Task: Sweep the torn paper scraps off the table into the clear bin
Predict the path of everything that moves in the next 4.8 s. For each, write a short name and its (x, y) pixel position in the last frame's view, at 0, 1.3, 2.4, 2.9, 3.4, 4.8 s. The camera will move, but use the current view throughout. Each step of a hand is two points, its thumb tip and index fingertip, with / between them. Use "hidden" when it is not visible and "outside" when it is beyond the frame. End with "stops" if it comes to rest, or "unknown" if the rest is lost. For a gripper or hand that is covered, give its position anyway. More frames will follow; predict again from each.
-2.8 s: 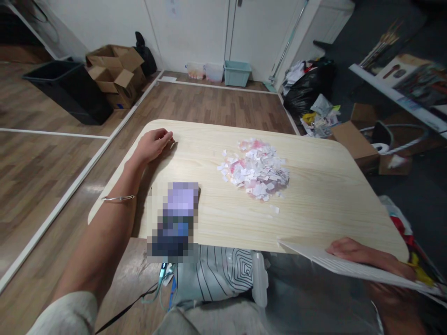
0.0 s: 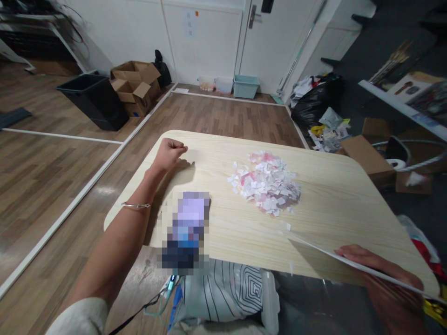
white slotted plastic scraper: (358, 266) (349, 271) (337, 275) (317, 269) (335, 296) (343, 266)
left hand: (188, 150)/(169, 152) (195, 154)/(181, 160) stops
right hand: (342, 258)/(344, 259) (338, 266)/(338, 263) (335, 270)/(325, 266) (321, 266)/(303, 257) (338, 293)/(316, 279) (335, 268)/(330, 266)

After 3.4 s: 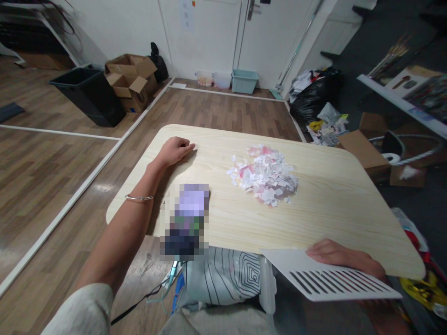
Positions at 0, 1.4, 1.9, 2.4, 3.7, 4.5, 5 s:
white slotted plastic scraper: (328, 276) (336, 251) (349, 251) (360, 227) (337, 253) (339, 257) (351, 247)
small white paper scrap: hidden hidden hidden hidden (271, 214) (275, 210) (284, 214)
right hand: (331, 273)/(311, 262) (329, 253)/(324, 251) (338, 255)/(341, 262) (352, 239)/(348, 228) (346, 259)/(329, 243) (343, 261)/(329, 246) (354, 249)/(346, 239)

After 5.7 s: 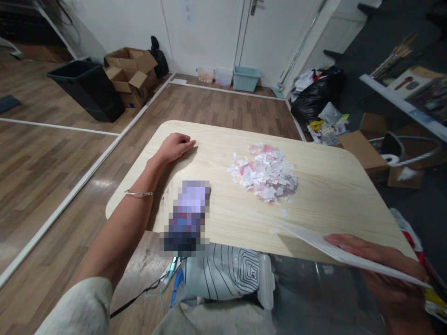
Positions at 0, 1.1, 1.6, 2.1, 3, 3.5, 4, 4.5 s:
white slotted plastic scraper: (346, 257) (339, 278) (345, 261) (338, 249) (326, 231) (335, 265) (330, 292) (336, 255)
right hand: (357, 265)/(332, 249) (366, 301)/(326, 268) (350, 261)/(329, 252) unknown

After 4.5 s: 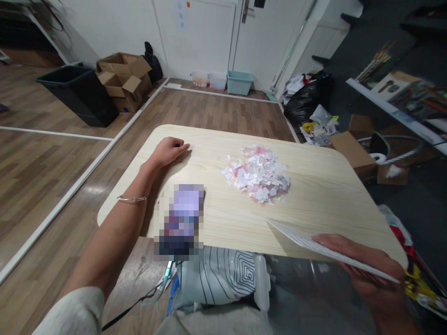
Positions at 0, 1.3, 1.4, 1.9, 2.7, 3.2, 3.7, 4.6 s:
white slotted plastic scraper: (327, 251) (314, 240) (315, 244) (319, 231) (313, 239) (301, 240) stops
small pink paper scrap: hidden (259, 214) (257, 218) (257, 223) (253, 222) (246, 228) (243, 224) (243, 224)
right hand: (332, 259)/(316, 243) (316, 242)/(304, 237) (316, 245)/(304, 241) (322, 230)/(325, 233) (318, 230)/(321, 228) (306, 231)/(306, 233) (300, 229)/(305, 231) (302, 231)/(305, 232)

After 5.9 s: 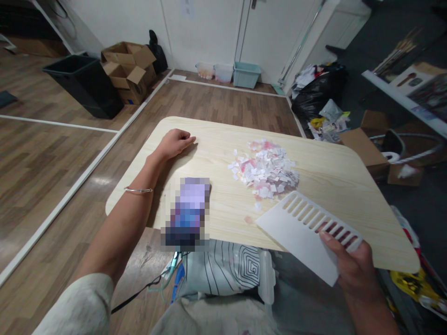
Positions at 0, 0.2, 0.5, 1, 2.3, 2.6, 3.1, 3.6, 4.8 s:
white slotted plastic scraper: (309, 234) (309, 230) (309, 226) (307, 232) (310, 237) (308, 241) (297, 251) (292, 253) (292, 225)
right hand: (314, 224)/(319, 224) (315, 223)/(318, 222) (319, 225)/(319, 225) (316, 230)/(319, 230) (313, 227)/(320, 231) (311, 234)/(317, 234) (301, 241)/(302, 245) (297, 241)/(298, 247) (297, 223)/(299, 227)

